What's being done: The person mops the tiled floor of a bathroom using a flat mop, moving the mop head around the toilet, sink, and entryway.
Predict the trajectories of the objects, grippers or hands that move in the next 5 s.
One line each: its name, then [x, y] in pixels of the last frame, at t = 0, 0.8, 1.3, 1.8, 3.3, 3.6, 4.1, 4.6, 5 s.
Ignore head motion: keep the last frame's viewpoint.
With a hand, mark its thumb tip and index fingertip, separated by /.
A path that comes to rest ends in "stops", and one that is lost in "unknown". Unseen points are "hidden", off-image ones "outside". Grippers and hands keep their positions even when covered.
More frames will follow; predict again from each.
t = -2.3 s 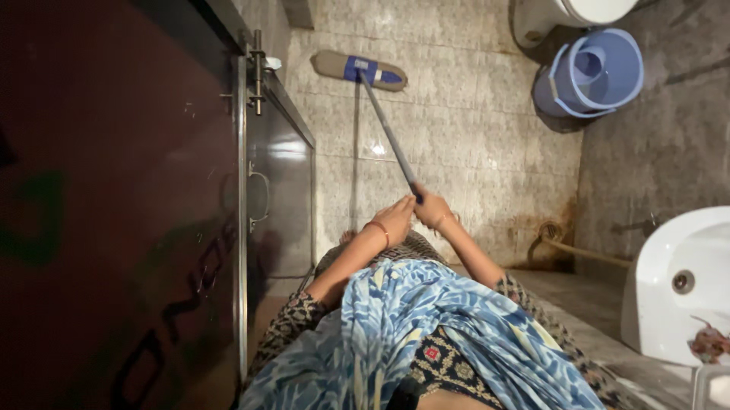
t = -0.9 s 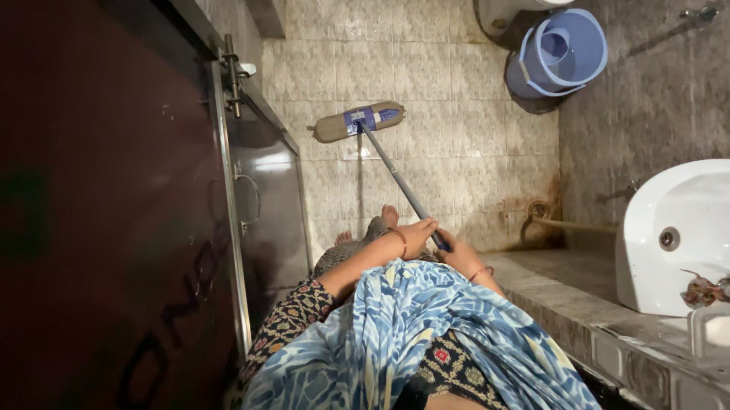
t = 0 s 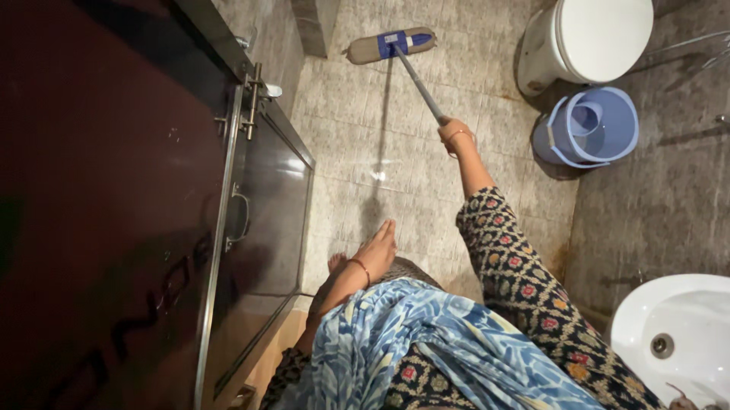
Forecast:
flat mop with blue head and grey handle: [396, 49] [405, 182] [419, 167] [435, 80] [466, 100] [493, 58] [489, 84] [458, 168] [482, 138]
left hand: [395, 246]/[391, 219] [421, 316]/[441, 298] [437, 294]/[456, 270] [411, 254]/[419, 229] [424, 268]/[435, 243] [403, 243]/[405, 216] [408, 249]/[416, 223] [430, 312]/[455, 296] [433, 288]/[449, 268]
right hand: [441, 128]/[437, 119] [450, 347]/[454, 325] [458, 309]/[463, 288] [455, 200]/[453, 187] [459, 221]/[469, 208] [485, 148]/[487, 136] [485, 202]/[490, 185] [447, 307]/[446, 305] [459, 266]/[469, 255]

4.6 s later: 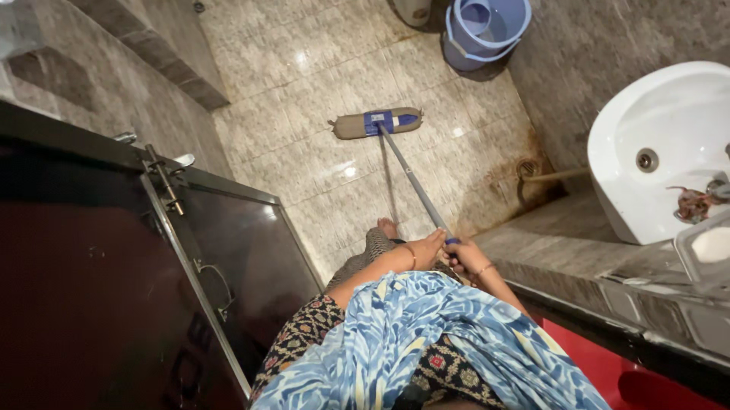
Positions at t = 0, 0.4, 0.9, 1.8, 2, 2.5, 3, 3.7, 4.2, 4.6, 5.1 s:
flat mop with blue head and grey handle: [381, 126] [386, 91] [388, 17] [403, 114] [403, 127] [408, 79] [407, 30] [407, 119] [413, 105] [418, 55] [417, 55]
left hand: [435, 260]/[447, 234] [423, 239]/[427, 213] [360, 222]/[348, 199] [416, 241]/[423, 217] [432, 253]/[441, 229] [419, 220]/[421, 195] [394, 202]/[392, 176] [430, 248]/[439, 221] [427, 232]/[434, 206] [413, 210]/[411, 184] [413, 219]/[414, 193]
right hand: [445, 247]/[443, 245] [435, 207]/[439, 192] [414, 94]/[418, 84] [443, 229]/[450, 210] [443, 245]/[446, 224] [430, 190]/[434, 176] [427, 128]/[431, 112] [441, 231]/[446, 216] [437, 220]/[439, 205] [434, 162]/[436, 150] [448, 166]/[449, 150]

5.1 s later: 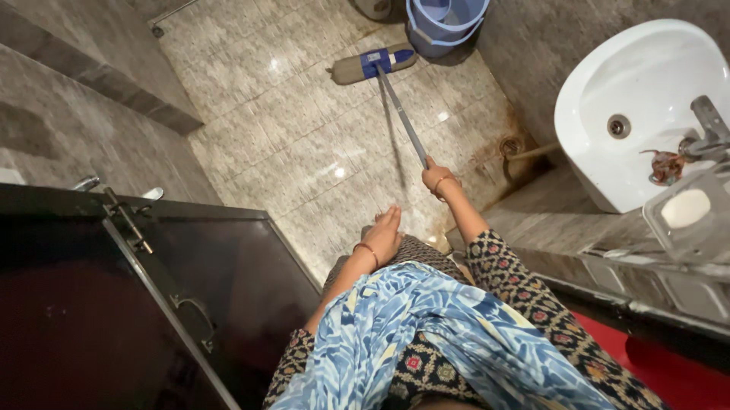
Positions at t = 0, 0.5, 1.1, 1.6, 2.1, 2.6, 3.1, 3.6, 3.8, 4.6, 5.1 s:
flat mop with blue head and grey handle: [378, 67] [381, 144] [382, 100] [379, 63] [386, 120] [386, 147] [382, 90] [375, 44] [382, 58] [400, 144] [403, 84]
left hand: [400, 234]/[397, 207] [425, 263]/[434, 241] [413, 247]/[420, 225] [390, 228]/[392, 204] [413, 254]/[418, 230] [428, 259]/[438, 237] [419, 235]/[423, 210] [403, 225]/[401, 202] [406, 230]/[406, 207] [426, 254]/[436, 234] [424, 221]/[430, 199]
right hand: [428, 173]/[427, 156] [447, 255]/[449, 241] [428, 210]/[428, 195] [426, 163]/[425, 146] [441, 227]/[446, 205] [440, 265]/[443, 238] [440, 192]/[441, 176] [420, 146]/[420, 129] [432, 163]/[431, 146] [476, 280]/[474, 265] [431, 193]/[430, 191]

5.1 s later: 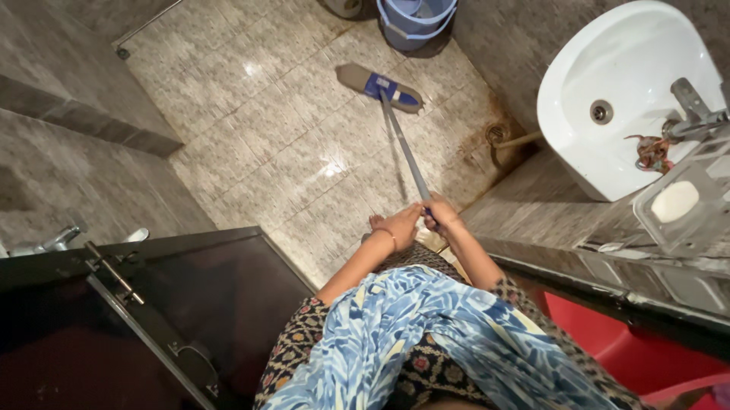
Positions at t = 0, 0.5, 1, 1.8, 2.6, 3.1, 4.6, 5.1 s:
flat mop with blue head and grey handle: [382, 92] [383, 92] [337, 159] [291, 88] [314, 163] [274, 104] [284, 99] [270, 69]
left hand: [416, 229]/[420, 206] [409, 242]/[407, 214] [415, 257]/[420, 233] [354, 199]/[343, 174] [401, 263]/[400, 237] [347, 213]/[337, 190] [353, 198]/[349, 175] [321, 156]/[320, 138]
right hand: [420, 200]/[420, 197] [419, 200]/[423, 190] [429, 267]/[425, 241] [344, 170]/[352, 161] [411, 261]/[410, 235] [343, 186]/[348, 177] [356, 196]/[359, 182] [331, 150]/[332, 135]

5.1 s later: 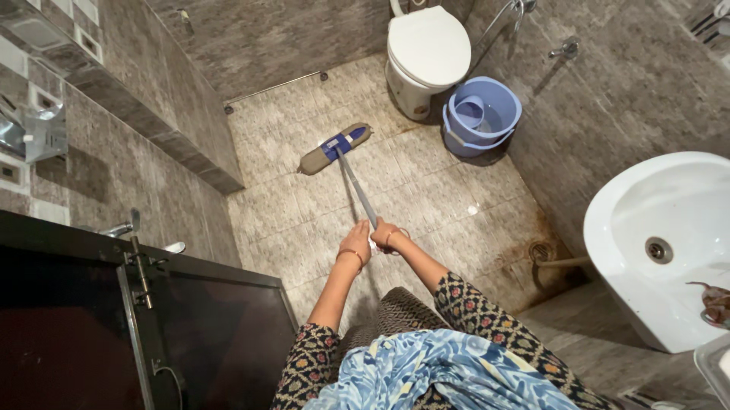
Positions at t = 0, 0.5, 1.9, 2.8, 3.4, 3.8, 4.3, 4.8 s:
flat mop with blue head and grey handle: [339, 151] [349, 176] [326, 158] [346, 213] [328, 150] [332, 169] [348, 232] [334, 168]
left hand: [363, 237]/[366, 220] [395, 278]/[403, 258] [378, 291]/[370, 264] [407, 333]/[408, 303] [374, 299]/[367, 270] [382, 304]/[376, 280] [411, 349]/[414, 316] [378, 294]/[372, 265]
right hand: [373, 233]/[377, 218] [395, 276]/[403, 259] [387, 228]/[383, 222] [413, 330]/[417, 312] [381, 214]/[381, 208] [400, 269]/[397, 247] [420, 337]/[420, 316] [381, 252]/[384, 243]

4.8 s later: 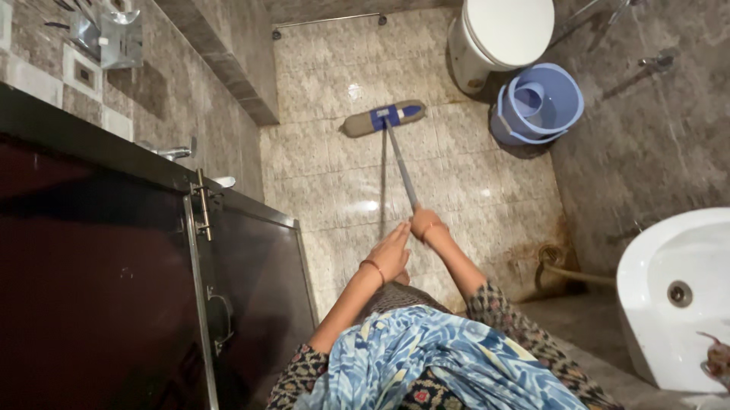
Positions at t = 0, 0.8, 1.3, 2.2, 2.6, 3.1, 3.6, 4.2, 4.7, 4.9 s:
flat mop with blue head and grey handle: [387, 122] [391, 132] [395, 181] [387, 65] [398, 100] [404, 191] [407, 131] [418, 64] [416, 141] [407, 179]
left hand: [406, 252]/[406, 225] [410, 269]/[409, 244] [430, 297]/[435, 270] [382, 237]/[372, 208] [399, 250]/[398, 225] [456, 312]/[467, 284] [432, 279]/[431, 251] [400, 270]/[393, 245] [432, 275]/[434, 248] [443, 300]/[449, 274]
right hand: [413, 215]/[416, 208] [423, 238]/[428, 225] [430, 294]/[435, 277] [418, 133]/[418, 128] [435, 199]/[435, 188] [462, 316]/[468, 292] [442, 250]/[447, 235] [453, 139]/[451, 131] [464, 267]/[461, 243] [464, 315]/[460, 287]

